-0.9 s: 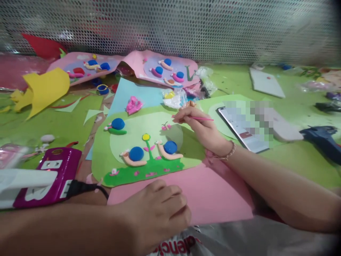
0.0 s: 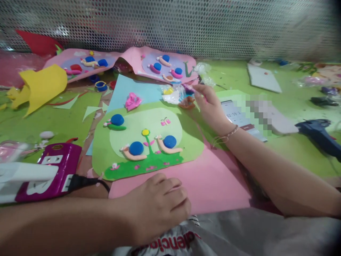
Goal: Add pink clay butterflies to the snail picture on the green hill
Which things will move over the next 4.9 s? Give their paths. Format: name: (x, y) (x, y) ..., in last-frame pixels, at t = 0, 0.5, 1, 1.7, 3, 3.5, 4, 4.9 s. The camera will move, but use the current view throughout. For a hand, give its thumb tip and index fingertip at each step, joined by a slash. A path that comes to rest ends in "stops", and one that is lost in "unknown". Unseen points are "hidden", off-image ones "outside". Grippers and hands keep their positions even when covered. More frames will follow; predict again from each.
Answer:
pink clay sculpting tool: (191, 87) (191, 90) (202, 146) (225, 149) (219, 159) (204, 148) (207, 146) (194, 147)
white clay in clear plastic bag: (174, 96) (174, 97) (182, 176) (174, 174) (169, 170) stops
left hand: (173, 220)/(187, 204) (176, 218)/(187, 203) (179, 193)/(170, 147) (169, 172)/(163, 180) (167, 167)/(171, 166) (166, 167)/(166, 171) (166, 164)/(166, 167) (165, 163)/(166, 165)
right hand: (195, 96)/(190, 89) (182, 101)/(184, 103) (191, 154)/(187, 164) (246, 121)/(206, 162) (206, 161)/(200, 162) (200, 137)/(194, 146) (203, 136)/(196, 143) (188, 130)/(186, 144)

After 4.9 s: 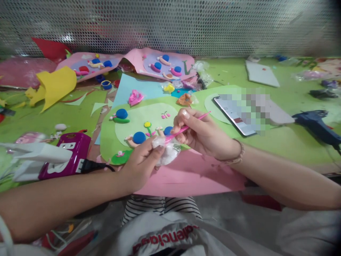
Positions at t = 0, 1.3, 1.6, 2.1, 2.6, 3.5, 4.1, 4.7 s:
pink clay sculpting tool: (189, 127) (196, 124) (189, 125) (200, 124) (195, 126) (194, 124) (194, 125) (197, 125)
right hand: (182, 111)/(182, 126) (188, 111)/(186, 126) (183, 107)/(184, 123) (197, 106)/(192, 123) (190, 109)/(186, 126) (190, 108)/(186, 124) (188, 109)/(186, 124) (194, 110)/(188, 127)

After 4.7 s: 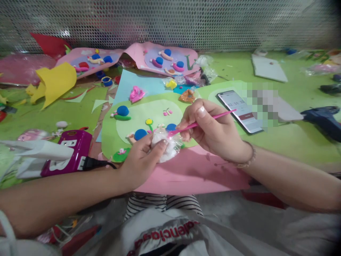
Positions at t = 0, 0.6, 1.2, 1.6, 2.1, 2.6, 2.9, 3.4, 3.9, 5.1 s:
pink clay sculpting tool: (201, 122) (193, 120) (202, 120) (197, 120) (197, 118) (197, 115) (202, 121) (192, 121) stops
right hand: (199, 106)/(192, 123) (187, 99)/(188, 119) (199, 103)/(193, 121) (192, 104)/(190, 120) (190, 99)/(189, 118) (193, 92)/(192, 112) (196, 108)/(192, 122) (188, 104)/(186, 121) (187, 99)/(188, 118) (191, 103)/(187, 121)

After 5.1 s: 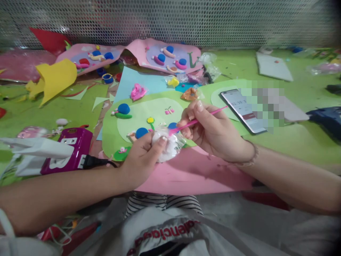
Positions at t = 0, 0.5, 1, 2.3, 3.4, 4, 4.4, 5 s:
pink clay sculpting tool: (197, 119) (190, 122) (192, 119) (215, 117) (207, 118) (213, 110) (207, 119) (208, 121)
white clay in clear plastic bag: (168, 146) (169, 145) (171, 146) (170, 149) (174, 153) (193, 155) (195, 151) (195, 151)
left hand: (167, 136)/(167, 148) (168, 137)/(163, 151) (170, 140)/(172, 147) (170, 145)/(169, 151) (174, 148)/(173, 156) (181, 165)/(189, 142) (174, 141)/(173, 136) (174, 139)/(171, 141)
right hand: (196, 100)/(191, 119) (185, 101)/(189, 118) (189, 94)/(193, 115) (232, 85)/(208, 117) (223, 95)/(202, 121) (234, 77)/(210, 110) (232, 88)/(200, 119) (232, 93)/(200, 123)

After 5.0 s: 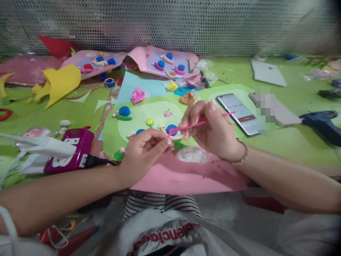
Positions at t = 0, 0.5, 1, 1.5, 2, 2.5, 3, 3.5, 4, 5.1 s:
pink clay sculpting tool: (201, 122) (206, 118) (200, 98) (194, 99) (194, 101) (189, 98) (191, 98) (191, 96) (188, 98) (187, 94)
left hand: (171, 140)/(169, 142) (163, 144)/(162, 158) (176, 152)/(177, 154) (168, 112)/(169, 115) (171, 116)/(169, 118) (177, 128)/(172, 126) (196, 197)/(204, 194) (196, 198)/(204, 195) (195, 198)/(203, 196) (193, 197)/(203, 195)
right hand: (220, 98)/(194, 125) (225, 86)/(200, 118) (195, 90)/(198, 94) (185, 102)/(189, 98) (185, 103)/(188, 100) (186, 96)/(190, 98) (185, 99)/(186, 100) (184, 96)/(184, 99) (183, 96)/(183, 99) (181, 95)/(183, 99)

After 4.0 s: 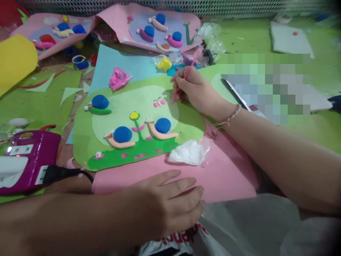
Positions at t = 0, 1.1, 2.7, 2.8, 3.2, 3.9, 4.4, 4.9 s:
pink clay sculpting tool: (184, 80) (182, 73) (195, 103) (195, 108) (194, 115) (192, 110) (193, 111) hidden
left hand: (190, 213)/(200, 207) (187, 212)/(201, 206) (182, 217)/(200, 205) (183, 219)/(201, 205) stops
right hand: (177, 77)/(176, 82) (174, 76)/(176, 81) (187, 95)/(176, 102) (188, 100)/(185, 110) (185, 108)/(179, 110) (184, 104)/(176, 109) (184, 105)/(175, 110) unknown

